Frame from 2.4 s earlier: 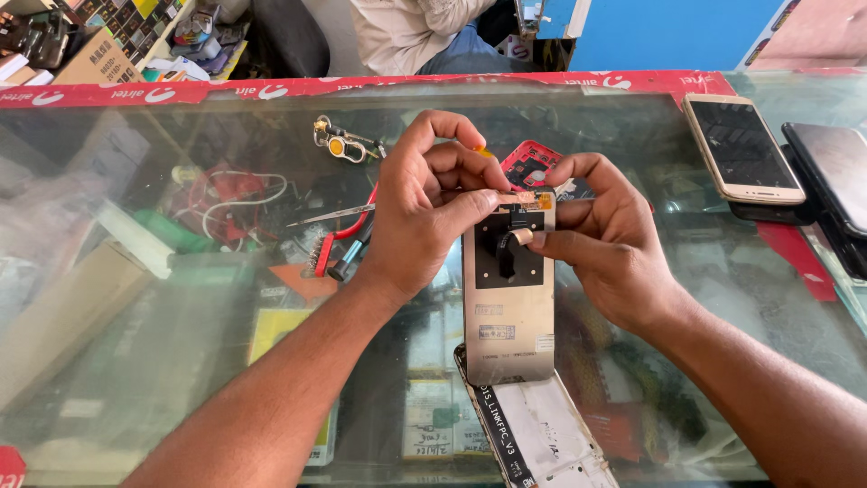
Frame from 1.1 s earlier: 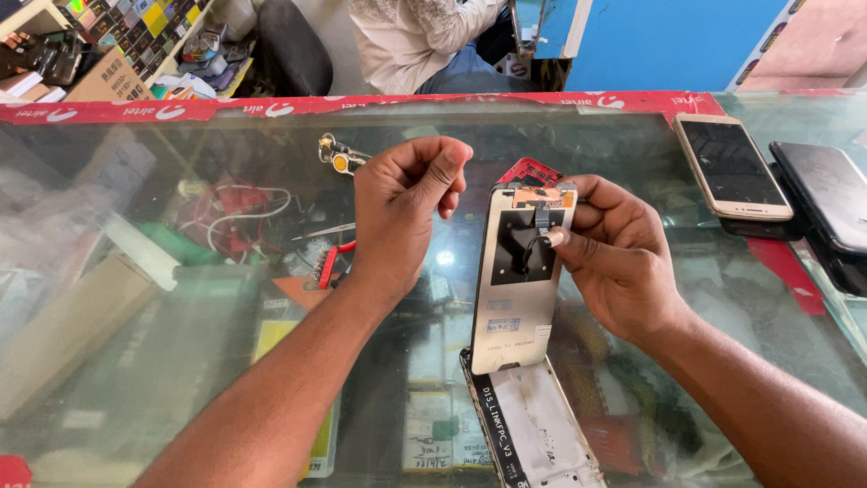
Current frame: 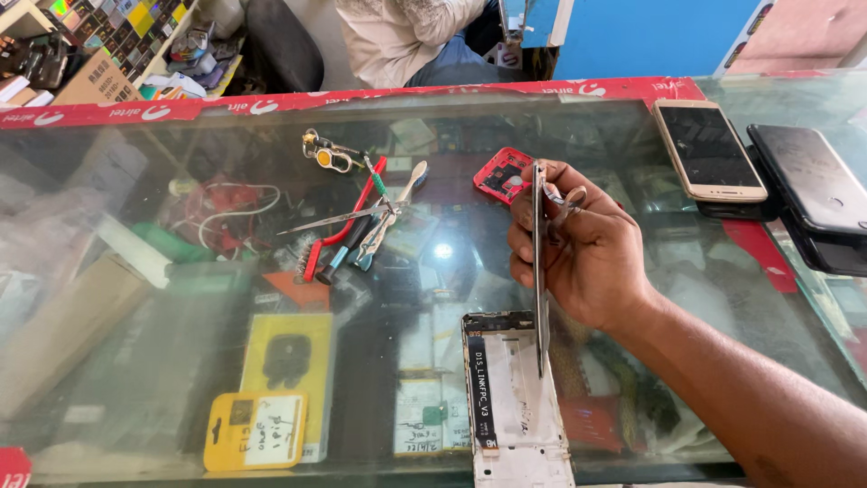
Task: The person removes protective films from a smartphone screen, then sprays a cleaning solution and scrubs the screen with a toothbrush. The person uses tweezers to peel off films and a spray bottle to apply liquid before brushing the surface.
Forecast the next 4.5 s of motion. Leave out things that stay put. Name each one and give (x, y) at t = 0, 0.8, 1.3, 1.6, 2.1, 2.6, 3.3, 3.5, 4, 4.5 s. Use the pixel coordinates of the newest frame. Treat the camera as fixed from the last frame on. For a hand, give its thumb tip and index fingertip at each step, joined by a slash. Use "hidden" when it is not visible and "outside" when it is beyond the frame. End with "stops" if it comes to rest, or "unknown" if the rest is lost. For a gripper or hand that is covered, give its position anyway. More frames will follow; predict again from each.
smartphone screen panel with metal backing: (539, 268) (556, 255) (525, 245) (522, 246) (518, 248) (514, 252) (492, 228) (482, 202) (506, 167) (510, 176)
left hand: (374, 458)/(384, 436) (557, 212)/(551, 162) (491, 187)/(499, 153) (473, 183)/(489, 159) (463, 184)/(484, 162) (461, 186)/(479, 162) (479, 198)/(475, 151) (460, 183)/(458, 146) (467, 245)/(482, 156) (485, 268)/(498, 185)
right hand: (548, 213)/(535, 177) (558, 194)/(536, 170) (519, 232)/(502, 172) (511, 247)/(513, 176) (507, 248)/(509, 178) (502, 240)/(493, 176) (518, 218)/(499, 171) (501, 242)/(484, 189) (523, 207)/(512, 164) (507, 209)/(495, 191)

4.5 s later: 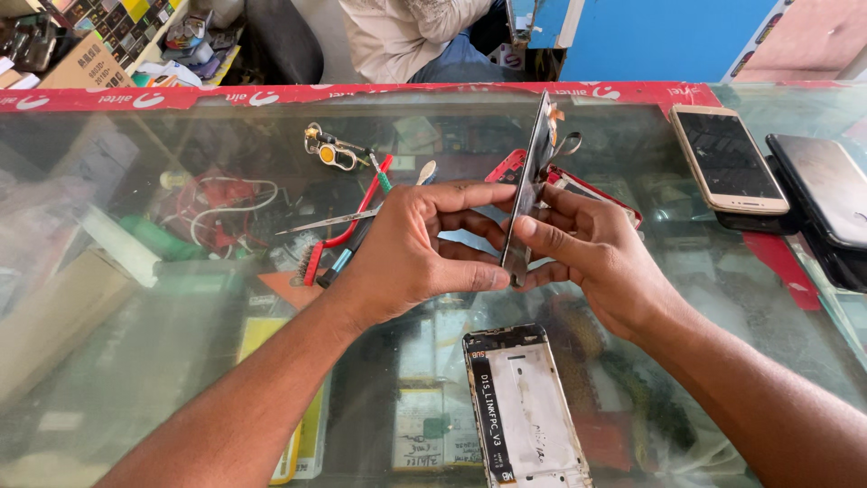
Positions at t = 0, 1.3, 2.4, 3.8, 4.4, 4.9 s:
smartphone screen panel with metal backing: (530, 187) (542, 190) (536, 190) (500, 202) (496, 206) (477, 212)
left hand: (503, 284)/(517, 196) (510, 290)/(522, 188) (494, 281)/(505, 183) (480, 210)/(483, 159) (489, 214)/(478, 162) (482, 202)/(470, 166)
right hand: (526, 222)/(510, 201) (545, 232)/(510, 202) (565, 227)/(514, 212) (556, 234)/(517, 206) (532, 257)/(520, 196) (536, 245)/(517, 196)

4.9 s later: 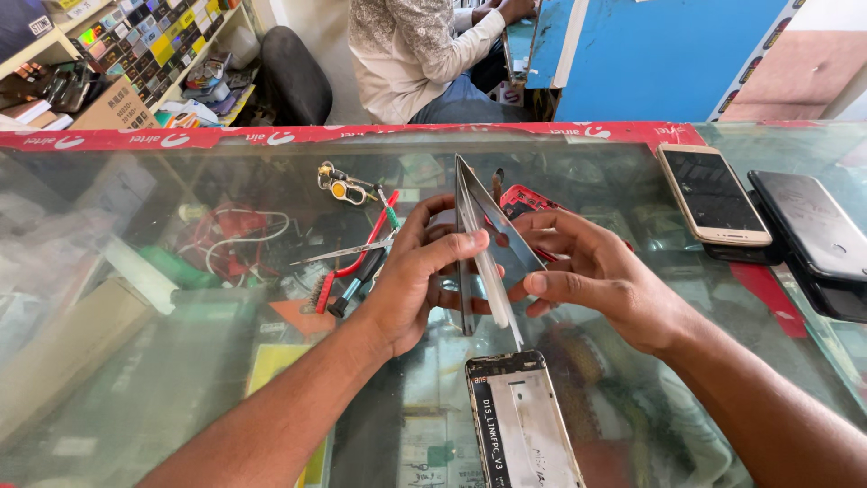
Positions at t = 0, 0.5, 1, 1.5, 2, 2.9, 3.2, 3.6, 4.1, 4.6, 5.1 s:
smartphone screen panel with metal backing: (474, 247) (456, 242) (455, 241) (456, 239) (458, 242) (466, 245) (466, 245) (467, 240) (466, 238) (474, 258) (495, 259)
left hand: (478, 238)/(468, 203) (450, 213)/(455, 199) (446, 212)/(454, 203) (449, 212)/(462, 200) (445, 214)/(459, 202) (443, 219)/(464, 206) (439, 219)/(463, 204) (429, 204)/(481, 203) (424, 212)/(469, 212) (439, 235)/(475, 230) (476, 257)/(447, 194)
right hand: (530, 278)/(513, 231) (553, 245)/(563, 184) (509, 342)/(510, 259) (552, 253)/(546, 228) (512, 294)/(512, 259) (508, 303)/(497, 266) (498, 327)/(486, 278) (495, 324)/(485, 275) (500, 322)/(482, 276) (525, 304)/(490, 258) (520, 277)/(514, 205)

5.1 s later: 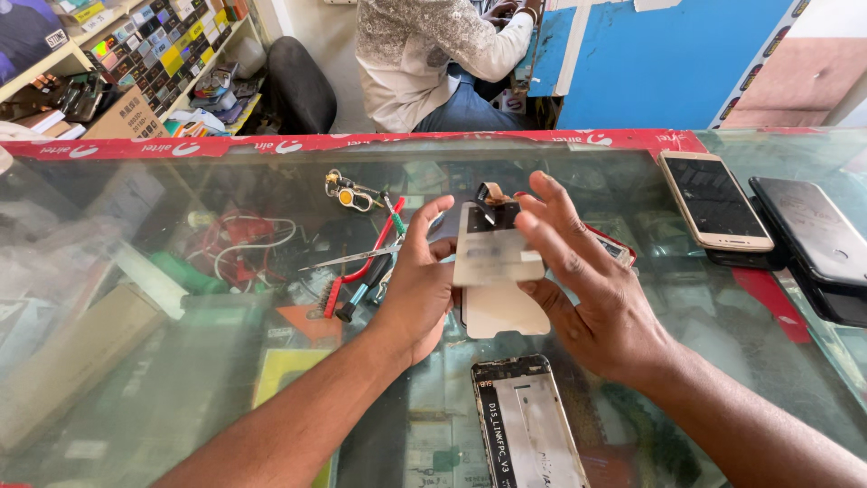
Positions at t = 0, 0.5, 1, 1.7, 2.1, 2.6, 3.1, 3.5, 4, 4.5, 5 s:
smartphone screen panel with metal backing: (499, 264) (485, 249) (487, 245) (496, 260) (503, 315) (510, 316) (504, 320) (494, 313) (479, 323) stops
phone chassis frame with black ribbon cable: (530, 436) (530, 436) (530, 436) (526, 459) (643, 454) (648, 464) stops
left hand: (480, 263)/(451, 202) (451, 244)/(456, 194) (450, 250)/(456, 197) (461, 268)/(470, 222) (473, 318)/(474, 278) (473, 322)/(480, 281) (489, 280)/(472, 255) (475, 246)/(471, 244) (452, 236)/(448, 233) (441, 235)/(427, 216) (442, 257)/(439, 237)
right hand: (523, 282)/(516, 212) (527, 273)/(526, 227) (527, 273)/(528, 241) outside/(498, 467) outside/(626, 468) (553, 467)/(562, 417) (536, 404)/(559, 354) (521, 404)/(524, 363) (504, 415)/(514, 384) (502, 417)/(508, 386) (498, 418)/(505, 379)

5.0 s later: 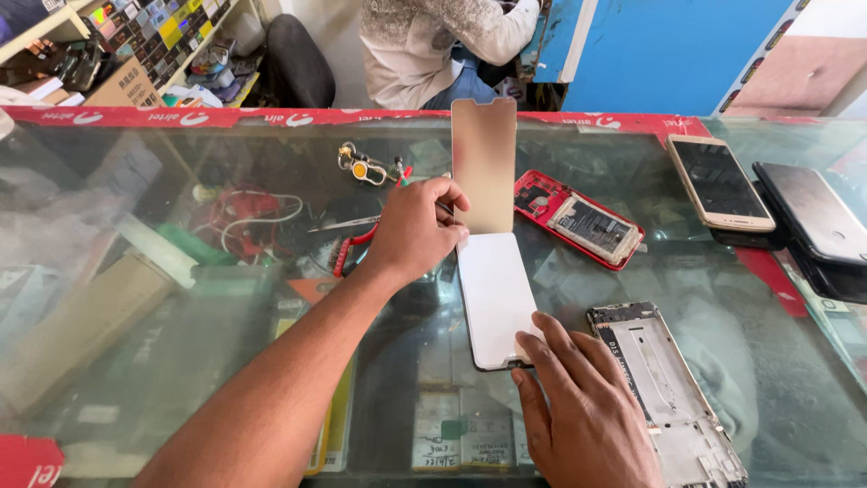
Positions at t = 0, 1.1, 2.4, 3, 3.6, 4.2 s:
left hand: (463, 230)/(462, 211) (452, 246)/(465, 240) (474, 267)/(462, 246) (477, 263)/(466, 239) (478, 316)/(501, 260) (479, 363)/(519, 298)
right hand: (519, 374)/(526, 340) (522, 378)/(536, 350) (526, 375)/(536, 334) (527, 375)/(536, 332) (552, 374)/(551, 336) (559, 373)/(561, 345)

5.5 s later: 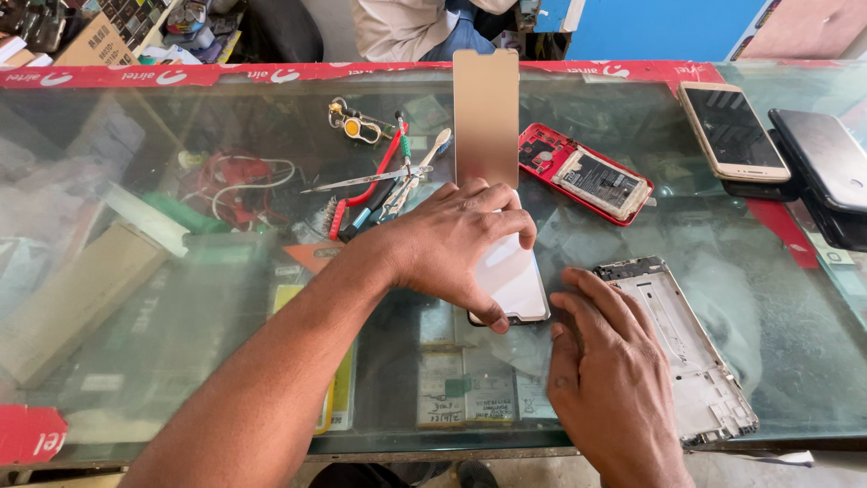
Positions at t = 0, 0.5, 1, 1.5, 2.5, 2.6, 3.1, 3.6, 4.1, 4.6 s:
smartphone screen panel with metal backing: (505, 258) (501, 259) (499, 258) (499, 255) (489, 251) (489, 251) (484, 244) stops
white notched film sheet: (508, 267) (504, 268) (504, 267) (504, 265) (504, 248) (505, 238) (490, 174) (495, 185) (460, 250) (398, 260)
left hand: (492, 336)/(521, 247) (490, 338)/(519, 250) (502, 333)/(520, 253) (511, 321)/(514, 252) (497, 270)/(499, 250) (499, 257)/(500, 244) (505, 170)/(502, 160) (514, 188)/(498, 178) (506, 190)/(501, 187) (438, 218)/(475, 222)
right hand: (563, 330)/(560, 302) (558, 336)/(550, 311) (560, 336)/(549, 309) (555, 334)/(553, 292) (536, 334)/(550, 270) (534, 336)/(546, 274) (527, 337)/(518, 300) (516, 295)/(535, 232) (544, 250)/(534, 223) (516, 268)/(522, 226)

